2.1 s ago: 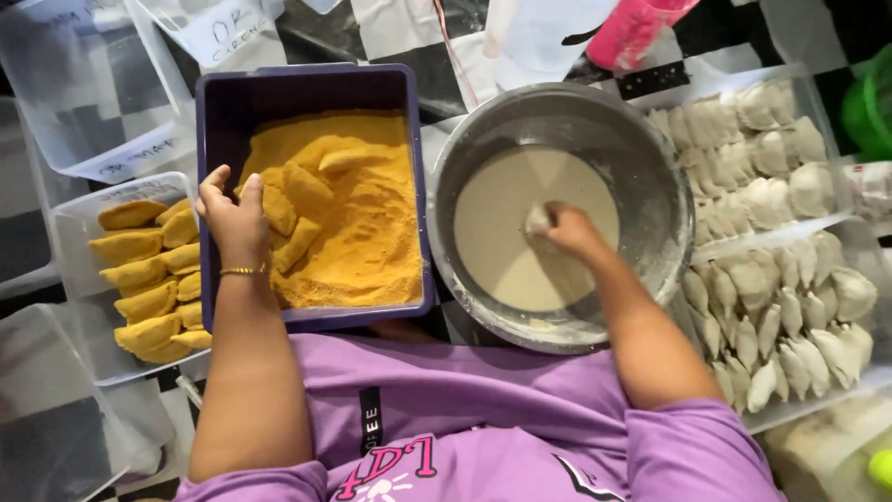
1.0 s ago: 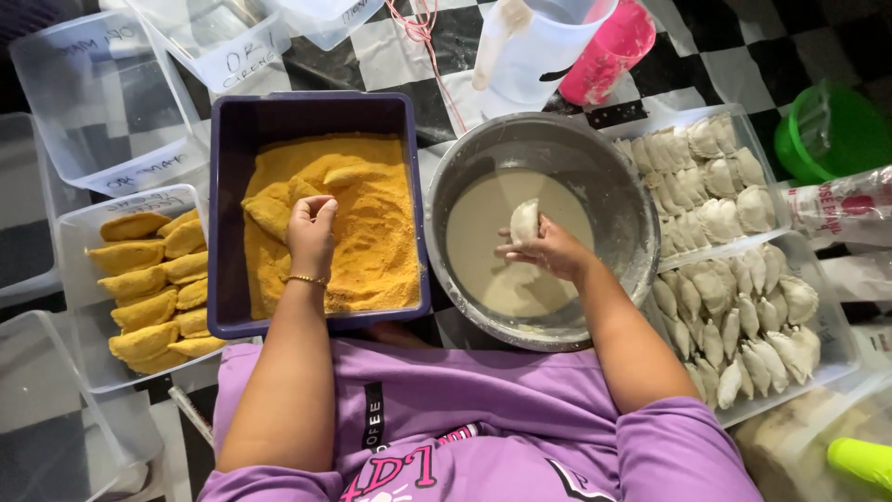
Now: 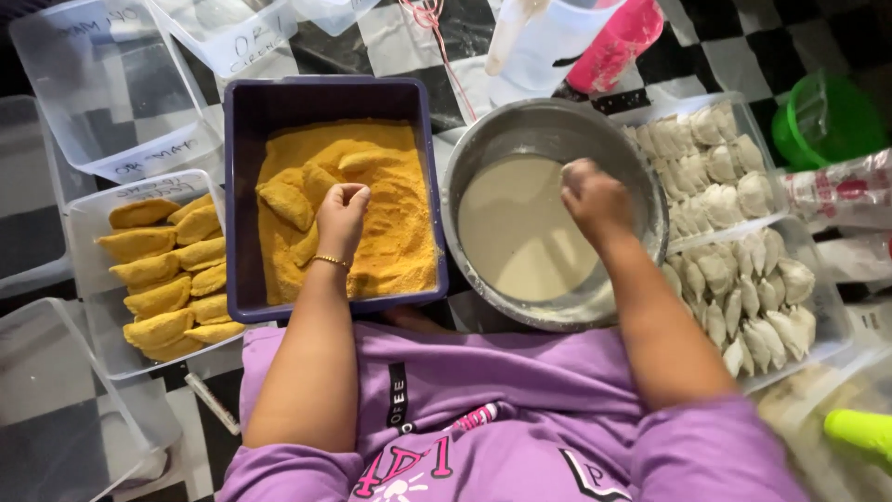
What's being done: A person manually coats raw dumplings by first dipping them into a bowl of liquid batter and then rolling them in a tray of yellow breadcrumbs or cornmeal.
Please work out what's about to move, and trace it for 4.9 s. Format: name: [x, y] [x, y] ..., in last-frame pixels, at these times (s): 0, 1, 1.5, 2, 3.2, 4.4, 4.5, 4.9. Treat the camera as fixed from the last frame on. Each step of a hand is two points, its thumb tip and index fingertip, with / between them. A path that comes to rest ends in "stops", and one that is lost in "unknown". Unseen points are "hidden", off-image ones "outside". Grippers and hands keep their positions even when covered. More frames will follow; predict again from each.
half-moon dumpling: [573, 174] [420, 255] [407, 254] [391, 228] [393, 245] [370, 194] stops
half-moon dumpling: hidden hidden hidden hidden [549, 233] [544, 190] [541, 195] [576, 200]
left hand: [368, 192]/[364, 189] [396, 225]/[383, 226] [414, 279]/[399, 254] [377, 213]/[364, 231] [391, 237]/[383, 235] [381, 220]/[371, 233] [400, 237]/[387, 249] [400, 241]/[374, 251]
right hand: [568, 205]/[575, 194] [432, 254]/[424, 238] [539, 207]/[534, 193] [665, 226]/[665, 234] [552, 236]/[557, 221] [544, 218]/[546, 191] [556, 202]/[545, 189] [587, 180]/[566, 177]

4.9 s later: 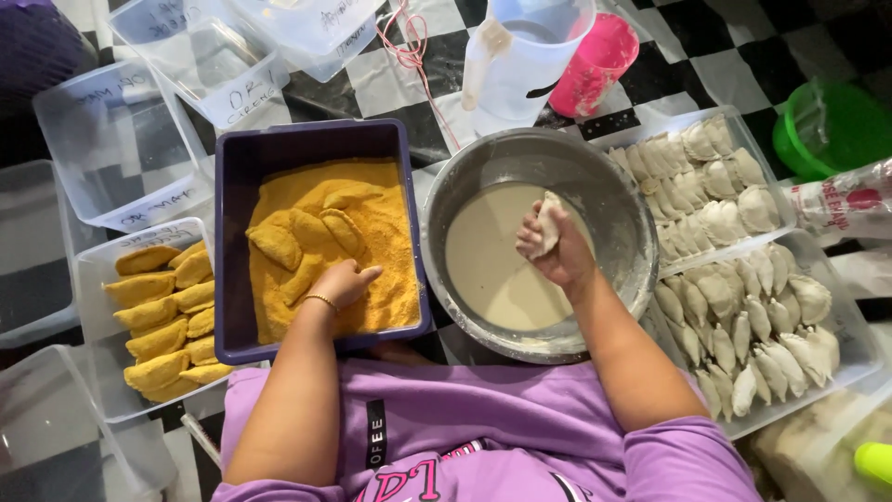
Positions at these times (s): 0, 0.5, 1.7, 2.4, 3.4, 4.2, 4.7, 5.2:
half-moon dumpling: [548, 224] [537, 231] [391, 285] [354, 276] [391, 272] [369, 225] stops
half-moon dumpling: hidden hidden hidden hidden [701, 200] [527, 247] [524, 258] [531, 229]
left hand: [381, 272]/[359, 283] [380, 274]/[360, 281] [380, 257]/[368, 282] [333, 255]/[325, 278] [394, 290]/[387, 282] [350, 234]/[340, 227] stops
right hand: [555, 205]/[536, 204] [531, 219]/[526, 223] [394, 269]/[390, 260] [651, 238]/[660, 233] [683, 210]/[701, 204] [537, 258]/[533, 241] [526, 271]/[529, 254] [521, 255]/[530, 231]

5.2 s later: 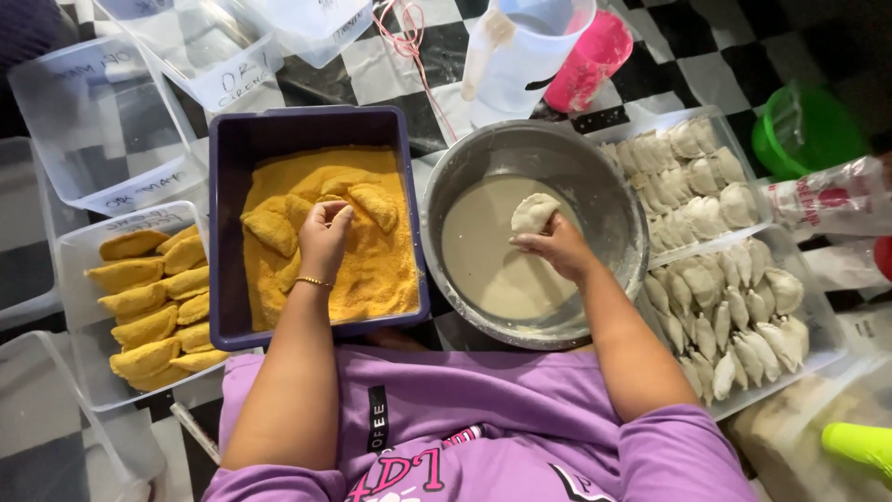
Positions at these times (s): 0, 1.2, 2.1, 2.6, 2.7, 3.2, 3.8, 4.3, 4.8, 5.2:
half-moon dumpling: [532, 213] [563, 254] [584, 258] [411, 272] [402, 267] [356, 241] [361, 255] [366, 247] [310, 260] [348, 265]
left hand: [354, 209]/[349, 204] [363, 219]/[359, 217] [386, 254]/[372, 244] [374, 238]/[367, 264] [375, 230]/[372, 262] [368, 266]/[355, 249] [342, 225]/[353, 232] [377, 267]/[357, 251] [298, 253]/[301, 259] [331, 275]/[335, 263]
right hand: [523, 238]/[531, 215] [566, 253]/[572, 252] [578, 241]/[589, 242] [420, 266]/[413, 253] [412, 251]/[406, 243] [553, 203]/[550, 192] [618, 229]/[616, 231] [622, 248]/[621, 246] [611, 230]/[605, 219] [598, 222]/[588, 214]

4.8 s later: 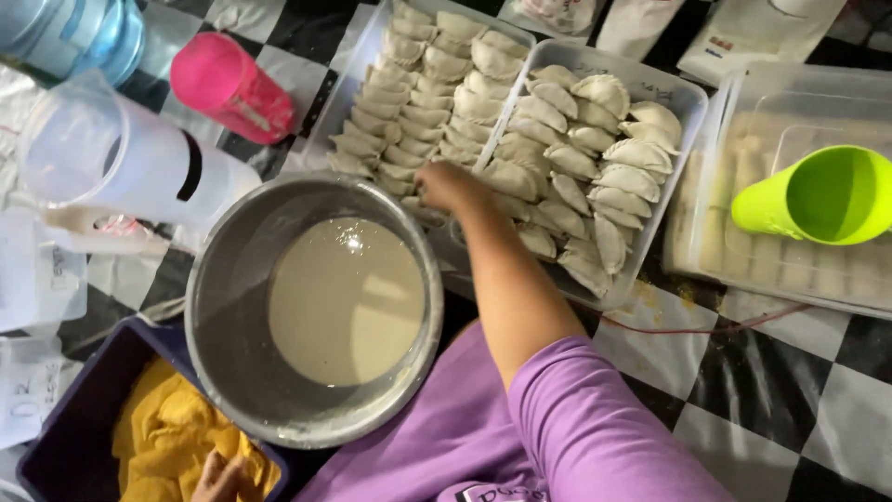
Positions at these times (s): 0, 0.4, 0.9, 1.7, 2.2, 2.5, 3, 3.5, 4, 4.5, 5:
half-moon dumpling: [237, 467] [254, 453] [240, 458] [213, 499] stops
split dumpling with brown filling: hidden hidden [446, 198] [421, 140] [400, 148] [327, 209] [284, 332] [268, 347] [275, 353] [281, 352] [285, 351]
left hand: [233, 461]/[241, 461] [263, 460]/[264, 442] [258, 457]/[259, 448] [215, 447]/[196, 441] [196, 473]/[109, 487] [229, 422]/[206, 414] [276, 345]/[269, 328] [272, 352]/[272, 342] [272, 358]/[269, 344] [275, 355]/[274, 342] [277, 367]/[269, 348]
right hand: [432, 198]/[422, 191] [416, 203]/[408, 200] [436, 189]/[433, 176] [442, 136]/[435, 117] [394, 165]/[402, 108] [328, 228]/[333, 184] [274, 361]/[258, 329] [274, 377]/[244, 378] [288, 360]/[260, 351] [298, 362]/[294, 369] [396, 175]/[382, 171]

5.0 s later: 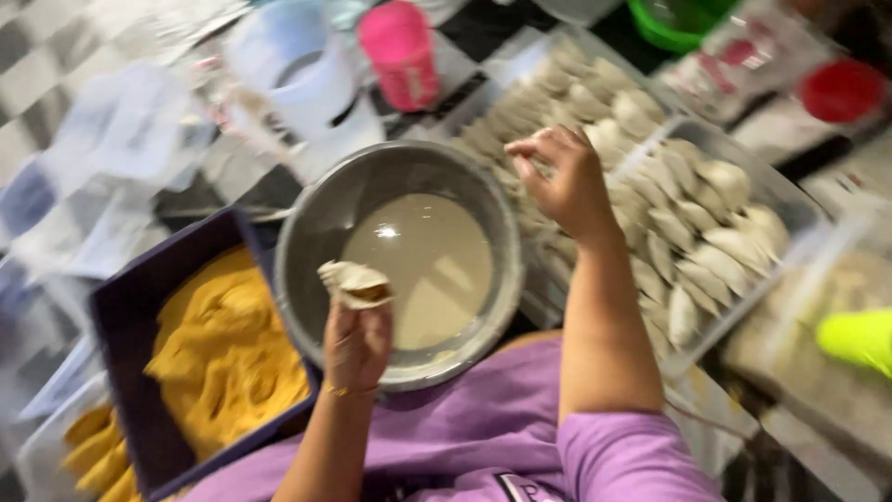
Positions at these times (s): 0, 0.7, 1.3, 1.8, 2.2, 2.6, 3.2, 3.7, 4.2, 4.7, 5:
split dumpling with brown filling: [357, 284] [349, 286] [387, 289] [381, 308] [385, 331] [388, 333] [381, 309] [373, 297] [373, 300] [361, 296] [352, 294]
left hand: [346, 294]/[345, 276] [335, 301]/[343, 273] [368, 286]/[374, 279] [368, 293]/[377, 291] [385, 302]/[396, 298] [390, 302]/[400, 299] [369, 304]/[390, 300] [388, 305]/[369, 287] [392, 308]/[370, 290] [385, 307]/[353, 290] [380, 302]/[348, 286]
right hand: [517, 170]/[507, 162] [502, 209]/[510, 207] [402, 287]/[391, 284] [404, 304]/[377, 314] [405, 327]/[380, 322] [399, 335]/[396, 331] [390, 302]/[386, 299] [395, 286]/[389, 282] [387, 294]/[380, 282] [381, 289]/[377, 284] [379, 282]/[371, 285]

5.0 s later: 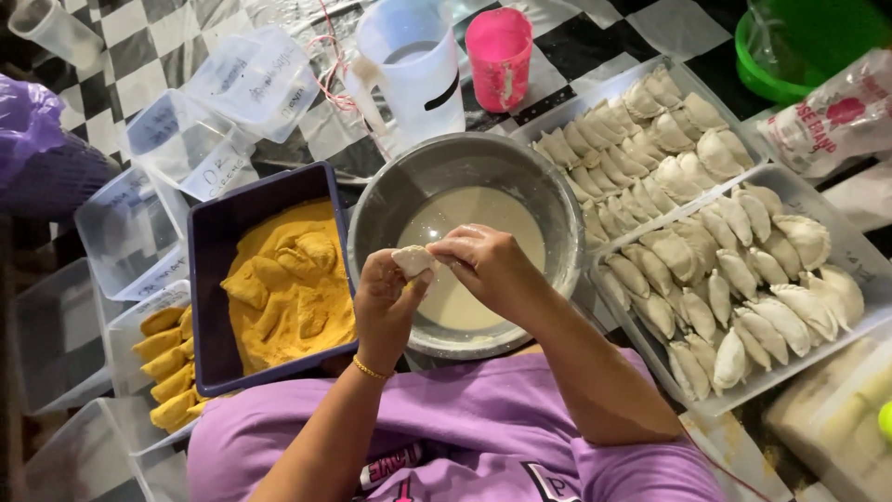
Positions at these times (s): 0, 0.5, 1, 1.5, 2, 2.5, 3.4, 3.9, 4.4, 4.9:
split dumpling with brown filling: [413, 261] [424, 268] [427, 267] [429, 270] [433, 277] [432, 272] [430, 273] [411, 265] [409, 266] [400, 264]
left hand: [434, 276]/[409, 254] [445, 284]/[419, 260] [442, 284]/[418, 260] [445, 288]/[420, 262] [449, 294]/[431, 264] [448, 290]/[431, 262] [442, 290]/[421, 263] [430, 278]/[406, 258] [431, 281]/[403, 261] [421, 277]/[394, 257]
right hand: [441, 254]/[433, 256] [439, 267]/[435, 252] [448, 259]/[447, 254] [448, 259]/[440, 258] [444, 269]/[440, 262] [446, 255]/[442, 246] [447, 262]/[439, 258] [439, 268]/[435, 256] [437, 262]/[431, 255] [433, 275]/[428, 262]

